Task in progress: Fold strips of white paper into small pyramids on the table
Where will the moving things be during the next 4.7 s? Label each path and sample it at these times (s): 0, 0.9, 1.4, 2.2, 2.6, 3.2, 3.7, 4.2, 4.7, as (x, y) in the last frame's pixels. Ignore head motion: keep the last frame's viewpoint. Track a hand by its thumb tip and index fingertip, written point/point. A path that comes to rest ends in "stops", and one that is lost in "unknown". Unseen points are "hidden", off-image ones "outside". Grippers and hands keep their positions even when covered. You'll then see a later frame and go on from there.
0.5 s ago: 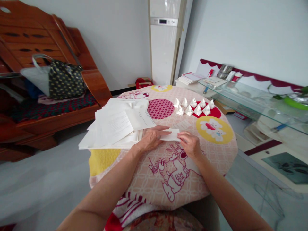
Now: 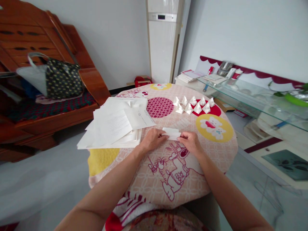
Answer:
left hand: (167, 136)/(164, 141) (164, 132)/(163, 125) (164, 132)/(162, 125) (163, 132)/(168, 129) (169, 136)/(170, 132) (169, 137)/(170, 131) (169, 137)/(170, 131) (161, 137)/(168, 130) (161, 133)/(168, 129)
right hand: (178, 138)/(180, 142) (177, 136)/(174, 135) (177, 136)/(174, 135) (178, 136)/(175, 135) (178, 137)/(176, 134) (177, 138)/(177, 133) (178, 137)/(176, 133) (177, 138)/(177, 133) (181, 137)/(177, 131)

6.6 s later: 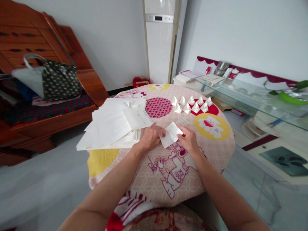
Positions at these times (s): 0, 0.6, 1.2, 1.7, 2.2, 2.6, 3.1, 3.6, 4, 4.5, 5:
right hand: (178, 134)/(175, 126) (177, 140)/(175, 137) (174, 148)/(171, 151) (173, 148)/(172, 152) (173, 148)/(172, 152) (174, 148)/(173, 153) (174, 150)/(173, 154) (173, 150)/(174, 155) (173, 150)/(173, 154) (174, 149)/(174, 154) (171, 144)/(166, 146)

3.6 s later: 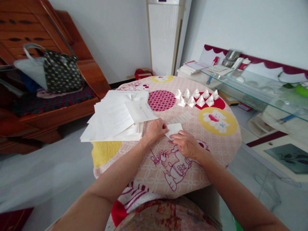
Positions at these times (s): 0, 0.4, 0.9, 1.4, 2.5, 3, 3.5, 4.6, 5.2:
left hand: (166, 130)/(165, 130) (166, 130)/(168, 131) (161, 132)/(168, 130) (161, 131)/(168, 130) (165, 131)/(169, 130) (166, 131)/(170, 132) (167, 140)/(172, 143) (167, 143)/(173, 142) (167, 144)/(173, 143)
right hand: (176, 144)/(176, 148) (176, 144)/(176, 148) (176, 143)/(176, 148) (174, 138)/(168, 140) (178, 139)/(174, 139) (183, 135)/(178, 138) (177, 131)/(176, 134) (174, 130)/(173, 132) (174, 130)/(173, 132)

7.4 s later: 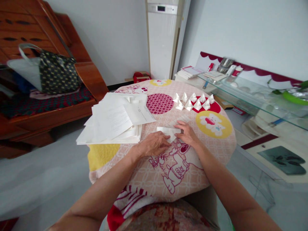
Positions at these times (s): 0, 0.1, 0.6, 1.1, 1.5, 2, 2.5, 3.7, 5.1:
right hand: (175, 134)/(172, 127) (176, 134)/(172, 128) (176, 134)/(172, 128) (175, 135)/(173, 127) (176, 134)/(173, 127) (176, 134)/(174, 123) (176, 135)/(173, 129) (173, 131)/(175, 136) (172, 137)/(173, 139)

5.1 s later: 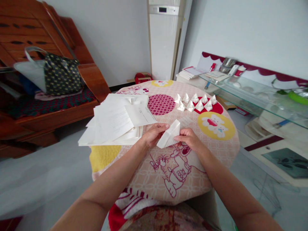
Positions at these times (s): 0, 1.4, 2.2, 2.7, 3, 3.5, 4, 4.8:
left hand: (171, 126)/(170, 132) (166, 129)/(170, 129) (166, 132)/(167, 130) (163, 129)/(167, 132) (167, 132)/(165, 135) (169, 131)/(170, 130) (168, 130)/(170, 128) (163, 134)/(165, 136)
right hand: (174, 138)/(174, 141) (173, 137)/(174, 133) (173, 140)/(173, 142) (170, 141)/(172, 143) (171, 140)/(172, 144) (172, 140)/(174, 143) (178, 129)/(173, 126) (177, 131)/(176, 136)

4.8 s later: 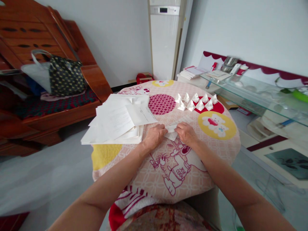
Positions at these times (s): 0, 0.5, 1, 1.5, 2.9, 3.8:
left hand: (163, 133)/(166, 135) (164, 136)/(164, 138) (171, 140)/(172, 134) (171, 141)/(173, 133) (156, 130)/(154, 132) (167, 133)/(168, 130)
right hand: (177, 131)/(176, 135) (176, 132)/(176, 136) (184, 129)/(181, 132) (175, 129)/(175, 121) stops

